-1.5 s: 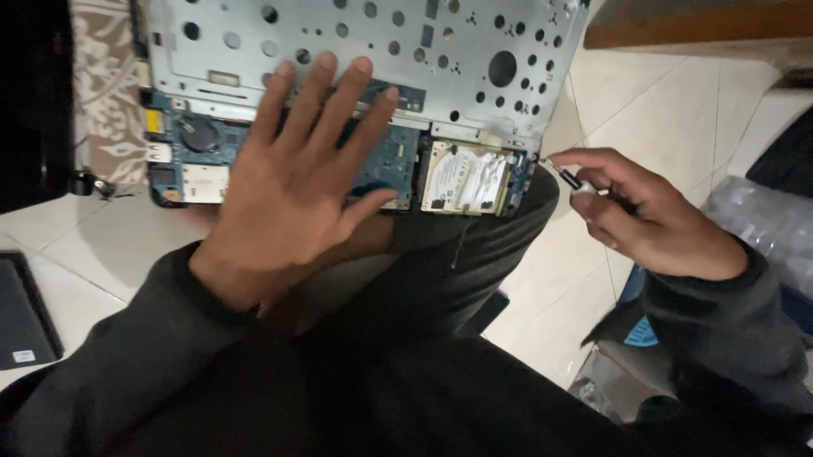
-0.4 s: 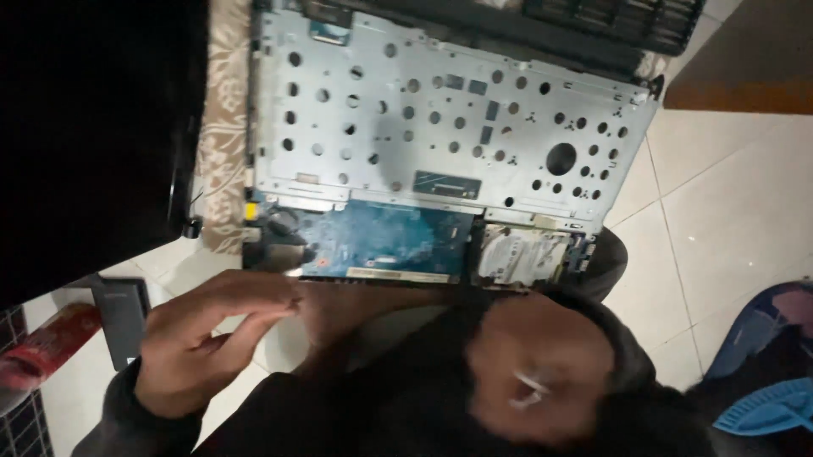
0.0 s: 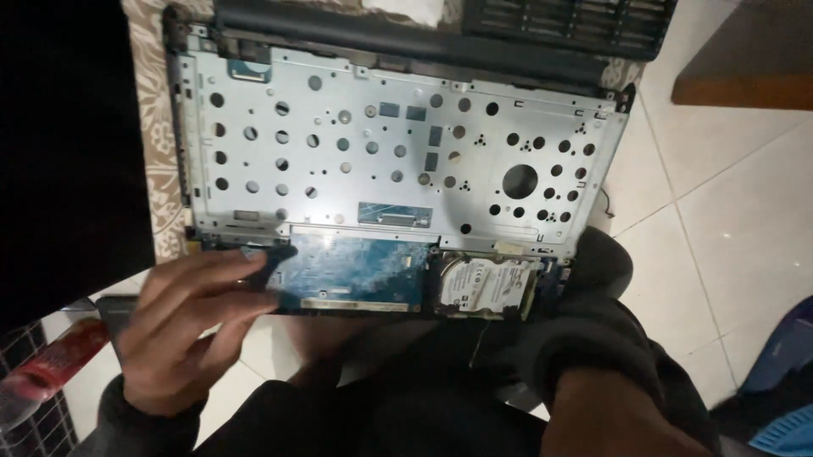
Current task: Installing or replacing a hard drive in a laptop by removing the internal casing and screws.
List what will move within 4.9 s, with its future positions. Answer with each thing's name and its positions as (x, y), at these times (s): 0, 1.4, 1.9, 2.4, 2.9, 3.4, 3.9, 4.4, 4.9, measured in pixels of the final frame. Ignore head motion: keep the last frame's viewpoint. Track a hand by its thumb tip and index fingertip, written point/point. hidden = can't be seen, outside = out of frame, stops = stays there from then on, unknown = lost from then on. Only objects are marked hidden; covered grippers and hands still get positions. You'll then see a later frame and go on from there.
small black tool with white collar: hidden hidden hidden (420, 284) (481, 339) (584, 239) (656, 169) (618, 154) (616, 156)
left hand: (271, 308)/(259, 303) (300, 375)/(303, 364) unknown

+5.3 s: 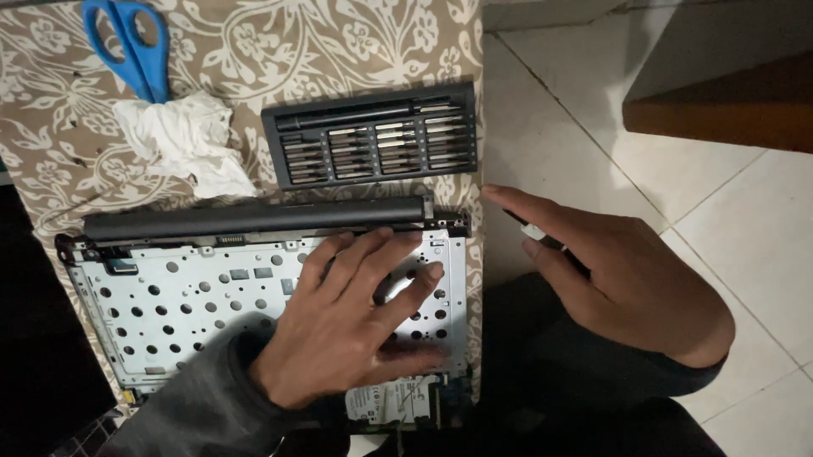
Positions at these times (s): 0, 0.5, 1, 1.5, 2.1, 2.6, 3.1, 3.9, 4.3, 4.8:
small black tool with white collar: (533, 232) (528, 227) (546, 219) (547, 223) (509, 288) (499, 254) (557, 264) (396, 362) (445, 314) (443, 310)
left hand: (449, 360)/(434, 268) (430, 382)/(445, 272) (449, 357)/(430, 304) (451, 362)/(433, 284) (454, 391)/(452, 267) (282, 374)/(217, 305) (197, 375)/(176, 342) (176, 392)/(167, 362) (194, 365)/(177, 336) (267, 350)/(229, 273)
right hand: (536, 257)/(488, 187) (535, 253)/(482, 181) (556, 241)/(510, 170) (560, 246)/(513, 178) (520, 313)/(459, 255) (505, 282)/(452, 227) (559, 280)/(516, 209) (408, 377)/(351, 330) (466, 329)/(409, 301) (457, 328)/(409, 299)

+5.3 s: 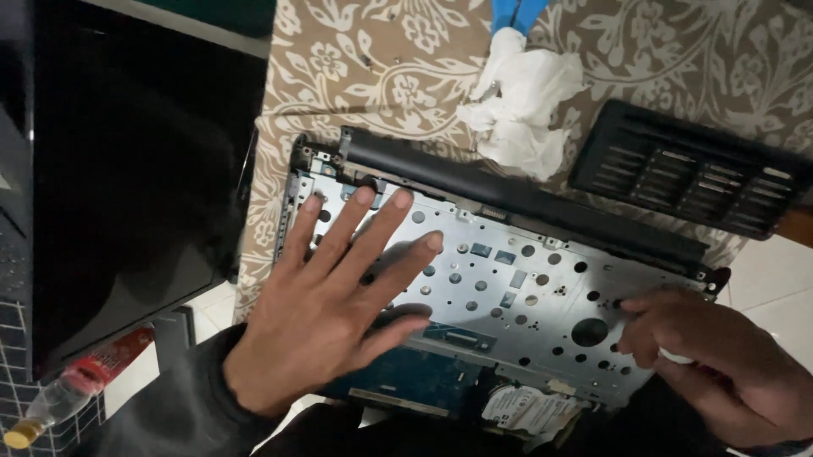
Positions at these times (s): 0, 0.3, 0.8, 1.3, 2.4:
small black tool with white collar: (675, 355) (669, 345) (692, 313) (604, 379) hidden
left hand: (429, 325)/(437, 238) (431, 321)/(437, 239) (359, 331)/(371, 280) (331, 303)/(378, 262) (333, 249)/(355, 234)
right hand: (652, 366)/(659, 332) (643, 361)/(648, 315) (673, 332)/(670, 276) (620, 400)/(560, 337) (465, 369)/(406, 316)

